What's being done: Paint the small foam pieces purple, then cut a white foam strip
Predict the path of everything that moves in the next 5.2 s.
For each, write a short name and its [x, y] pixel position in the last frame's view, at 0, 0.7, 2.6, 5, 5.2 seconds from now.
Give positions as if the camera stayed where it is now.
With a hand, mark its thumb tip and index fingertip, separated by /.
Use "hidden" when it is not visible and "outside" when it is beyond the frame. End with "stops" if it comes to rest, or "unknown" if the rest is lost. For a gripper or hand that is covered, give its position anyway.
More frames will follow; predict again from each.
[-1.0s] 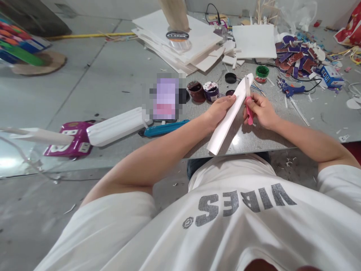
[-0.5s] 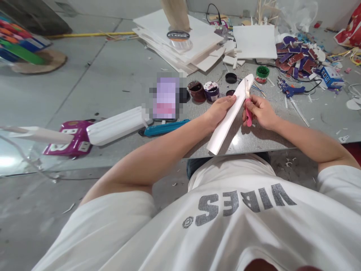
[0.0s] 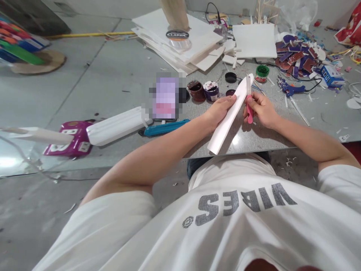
white foam strip with rounded tip: [231, 112] [230, 111] [225, 105] [225, 104] [227, 108]
pink utility knife: [249, 100] [243, 110] [238, 123] [240, 118] [242, 112]
right hand: [243, 95]/[246, 104] [238, 109]/[242, 114] [234, 126]/[240, 131] [237, 121]/[242, 127] [239, 113]/[242, 118]

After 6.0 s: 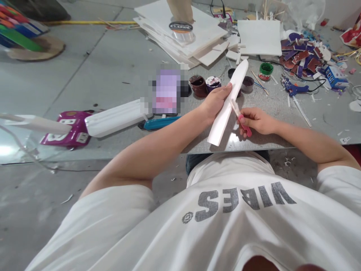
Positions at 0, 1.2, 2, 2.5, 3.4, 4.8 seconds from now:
pink utility knife: [241, 118] [240, 118] [241, 113] [240, 117] [236, 124] [238, 121]

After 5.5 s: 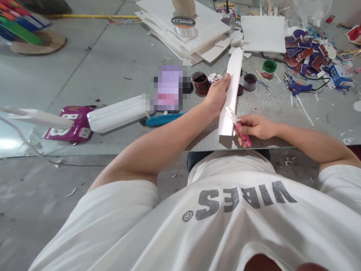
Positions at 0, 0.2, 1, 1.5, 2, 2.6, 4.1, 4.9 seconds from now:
white foam strip with rounded tip: [231, 93] [232, 93] [231, 82] [227, 75] [216, 65] [229, 78] [207, 61] [191, 51]
pink utility knife: [238, 126] [240, 120] [240, 121] [239, 123] [238, 125] [242, 117] [238, 125] [242, 119]
left hand: [228, 68]/[235, 83] [230, 68]/[235, 85] [228, 54]/[230, 75] [220, 56]/[223, 70] [210, 47]/[215, 63] [228, 58]/[222, 70] [195, 42]/[202, 56] [176, 37]/[186, 41]
right hand: [236, 130]/[239, 135] [237, 123]/[239, 128] [237, 123]/[239, 130] [236, 126]/[241, 132] [236, 128]/[239, 133] [239, 117]/[240, 125] [235, 127]/[240, 133] [239, 119]/[243, 127]

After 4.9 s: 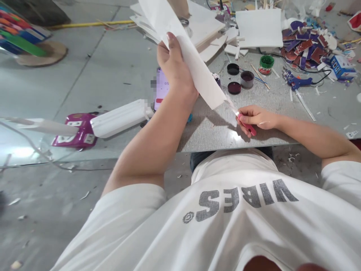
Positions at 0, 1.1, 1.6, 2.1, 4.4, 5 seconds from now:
white foam strip with rounded tip: [185, 50] [222, 89] [214, 81] [215, 83] [267, 58] [284, 43]
pink utility knife: [240, 117] [250, 100] [252, 96] [262, 81] [313, 52] [329, 49]
left hand: [169, 37]/[180, 41] [228, 75]/[229, 80] [218, 62]/[214, 72] [220, 64]/[216, 73] [222, 147]/[224, 149] [265, 100]/[273, 96]
right hand: [236, 118]/[241, 125] [245, 103]/[249, 109] [246, 96]/[251, 104] [254, 77]/[260, 88] [304, 46]/[307, 64] [317, 43]/[314, 52]

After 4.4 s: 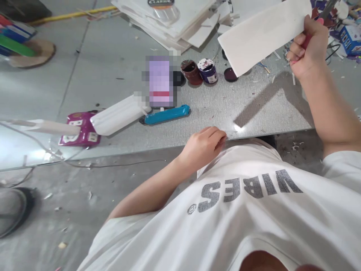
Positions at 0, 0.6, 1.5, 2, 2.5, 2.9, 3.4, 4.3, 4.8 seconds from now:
white foam strip with rounded tip: [266, 35] [285, 14] [268, 57] [228, 101] [220, 120] [222, 113] [228, 110] [226, 105] [232, 92]
pink utility knife: [320, 22] [339, 17] [313, 24] [272, 54] [261, 61] [253, 66] [262, 65] [264, 63] [272, 52]
left hand: [222, 138]/[224, 140] [265, 86]/[274, 80] [245, 80]/[246, 84] [246, 81]/[246, 87] [235, 99]/[251, 78] [227, 72]/[246, 80] [234, 77]/[252, 87] [236, 72]/[243, 88] [155, 61]/[131, 35]
right hand: [309, 16]/[313, 38] [324, 10]/[320, 22] [298, 10]/[299, 36] [256, 46]/[261, 62] unknown

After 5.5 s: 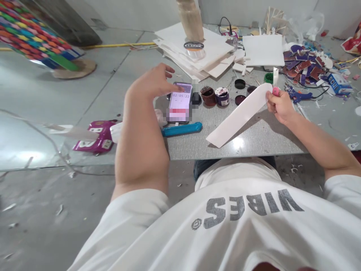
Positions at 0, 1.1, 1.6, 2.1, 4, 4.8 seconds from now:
white foam strip with rounded tip: [240, 116] [241, 120] [238, 125] [252, 92] [247, 105] [234, 119]
pink utility knife: [275, 90] [275, 90] [271, 93] [293, 82] [289, 81] [273, 91]
left hand: [182, 93]/[172, 72] [179, 47]/[181, 52] [245, 100]/[248, 105] unknown
right hand: [263, 90]/[275, 96] [265, 89]/[275, 98] [263, 92]/[270, 102] [284, 75]/[287, 90] [279, 74]/[283, 91] [262, 87]/[270, 101]

